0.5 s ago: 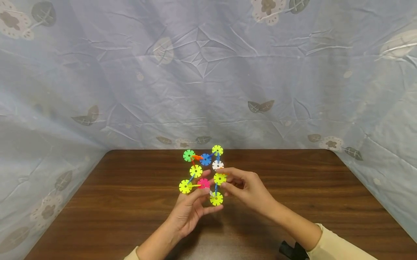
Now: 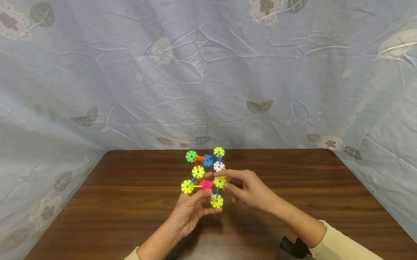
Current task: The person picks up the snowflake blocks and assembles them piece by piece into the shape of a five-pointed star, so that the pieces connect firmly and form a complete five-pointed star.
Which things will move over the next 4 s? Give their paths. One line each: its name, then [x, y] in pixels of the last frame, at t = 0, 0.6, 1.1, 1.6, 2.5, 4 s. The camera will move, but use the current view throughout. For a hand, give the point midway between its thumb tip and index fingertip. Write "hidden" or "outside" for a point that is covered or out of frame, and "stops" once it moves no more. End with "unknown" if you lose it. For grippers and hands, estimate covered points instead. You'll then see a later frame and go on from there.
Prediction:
right hand: [218, 181] [217, 184] [220, 181] [220, 184] [235, 168] [228, 181]

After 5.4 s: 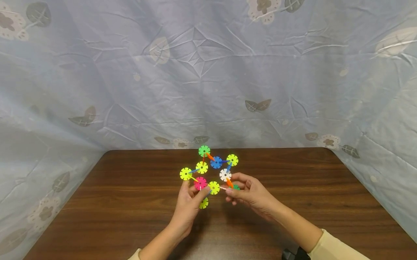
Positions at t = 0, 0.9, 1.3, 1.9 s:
left hand: [205, 181] [208, 186] [209, 189] [209, 191]
right hand: [225, 186] [225, 189] [226, 191] [236, 180]

